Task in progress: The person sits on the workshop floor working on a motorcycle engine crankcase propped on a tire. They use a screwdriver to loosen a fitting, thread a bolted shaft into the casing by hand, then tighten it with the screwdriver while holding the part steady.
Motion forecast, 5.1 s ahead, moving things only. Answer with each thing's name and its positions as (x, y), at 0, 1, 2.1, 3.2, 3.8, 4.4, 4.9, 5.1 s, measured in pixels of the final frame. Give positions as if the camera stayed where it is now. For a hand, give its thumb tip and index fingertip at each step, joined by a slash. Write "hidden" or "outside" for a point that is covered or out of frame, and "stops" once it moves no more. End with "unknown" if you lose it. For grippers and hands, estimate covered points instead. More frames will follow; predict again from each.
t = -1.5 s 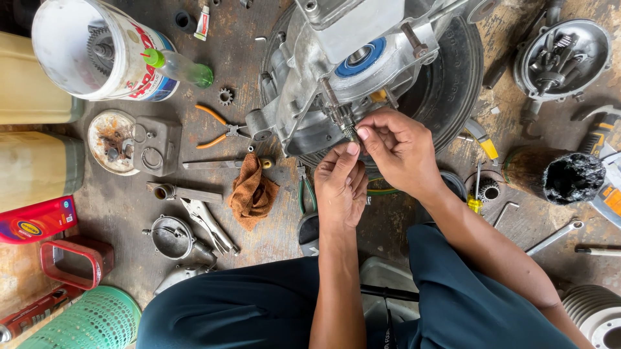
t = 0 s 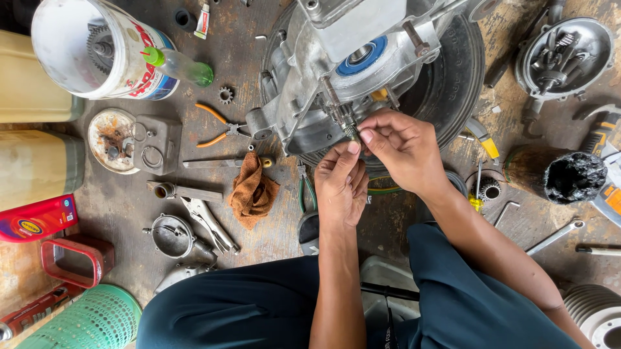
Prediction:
left hand: (353, 147)/(357, 150) (352, 145)/(356, 151) (352, 144)/(353, 153) (355, 143)/(335, 125) stops

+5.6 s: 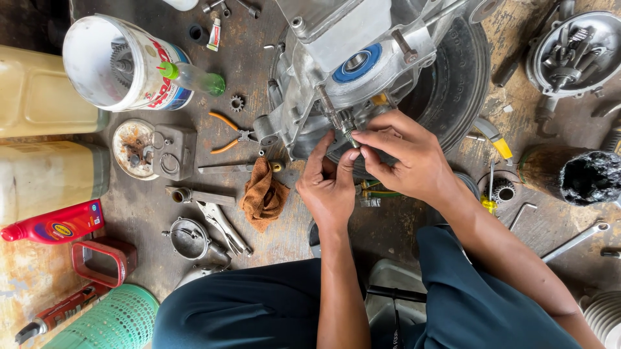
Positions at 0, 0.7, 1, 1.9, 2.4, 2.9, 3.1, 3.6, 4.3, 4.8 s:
orange-brown rag: (263, 196) (263, 196) (263, 196) (263, 196) (263, 196) (263, 196) (263, 196) (263, 196) (263, 196) (276, 183)
left hand: (356, 149)/(331, 133) (351, 149)/(326, 135) (313, 147)/(325, 138) (302, 139)/(323, 134) (300, 138)/(320, 132) (292, 138)/(315, 132) (279, 143)/(302, 134) (263, 166)/(285, 153) (21, 257)/(75, 253) (28, 231)/(65, 236)
right hand: (365, 146)/(355, 136) (372, 147)/(359, 130) (368, 152)/(347, 134) (316, 133)/(323, 118) (312, 136)/(321, 121) (320, 146)/(330, 130) (343, 151)/(342, 138) (381, 191)/(366, 180) (269, 266)/(260, 255) (260, 203)/(245, 192)

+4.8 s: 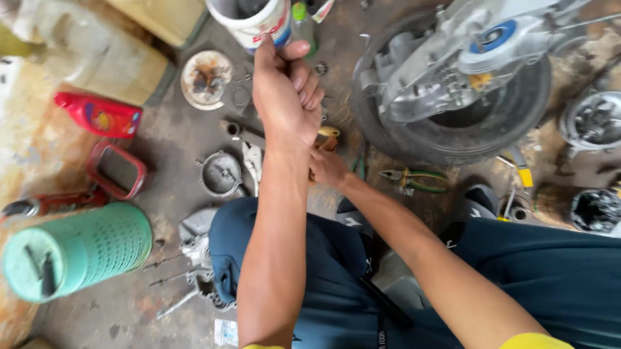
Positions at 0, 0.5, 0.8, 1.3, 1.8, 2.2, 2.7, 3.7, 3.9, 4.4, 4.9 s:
green and yellow combination pliers: (415, 180) (415, 180) (415, 180) (434, 193) (511, 154) (517, 132) (500, 108) (484, 106) (484, 102) (491, 92) (491, 93)
orange-brown rag: (320, 155) (310, 167) (320, 162) stops
left hand: (262, 40)/(301, 53) (347, 85)/(382, 92) (403, 93)/(428, 101) (434, 74)/(440, 91) (433, 66)/(438, 83) (435, 63)/(437, 82) (430, 65)/(431, 82) (434, 59)/(421, 89) (433, 59)/(419, 90) (427, 76)/(425, 88) (428, 80)/(429, 90)
right hand: (310, 162)/(300, 148) (371, 179)/(376, 173) (425, 185)/(417, 174) (447, 204)/(441, 190) (531, 172)/(531, 174) (529, 155)/(534, 160) (524, 130)/(540, 133) (511, 118)/(506, 128) (512, 117)/(504, 127) (521, 112)/(539, 112) (528, 113)/(549, 110)

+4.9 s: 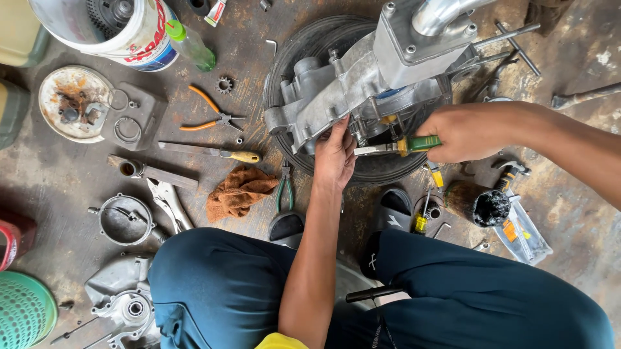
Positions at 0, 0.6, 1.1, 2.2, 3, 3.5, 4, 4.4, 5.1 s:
green and yellow combination pliers: (405, 146) (408, 147) (407, 152) (416, 155) (408, 154) (407, 157) (407, 155) (411, 152) (415, 150)
left hand: (344, 118)/(346, 129) (350, 120)/(353, 131) (354, 122)/(355, 140) (345, 122)/(348, 144) (350, 123)/(363, 138) (356, 114)/(357, 143) (354, 120)/(358, 143) (349, 127)/(362, 137) (358, 129)/(366, 136)
right hand: (440, 155)/(457, 157) (441, 156)/(462, 161) (443, 159)/(464, 166) (443, 163)/(446, 167) (435, 163)/(426, 159) (434, 175)/(431, 169) (435, 159)/(435, 161) (448, 156)/(461, 159) (462, 155)/(473, 158)

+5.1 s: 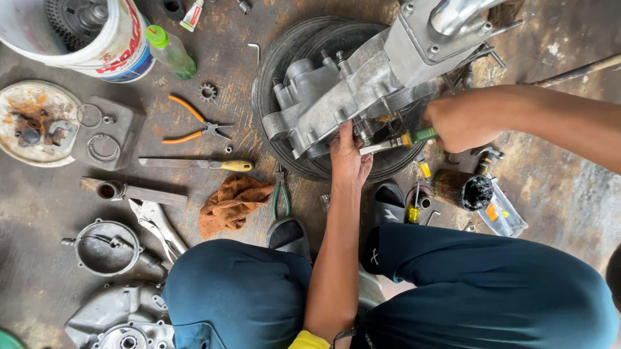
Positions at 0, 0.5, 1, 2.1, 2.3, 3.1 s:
green and yellow combination pliers: (406, 140) (405, 144) (410, 144) (405, 153) (403, 154) (424, 143)
left hand: (347, 122)/(356, 130) (340, 117)/(350, 146) (341, 115)/(351, 145) (361, 111)/(362, 140) (360, 112)/(361, 140) (361, 123)/(372, 134)
right hand: (450, 140)/(461, 142) (451, 146)/(459, 146) (442, 149)/(446, 148) (419, 172)/(417, 163) (416, 165)/(419, 162) (460, 147)/(459, 148)

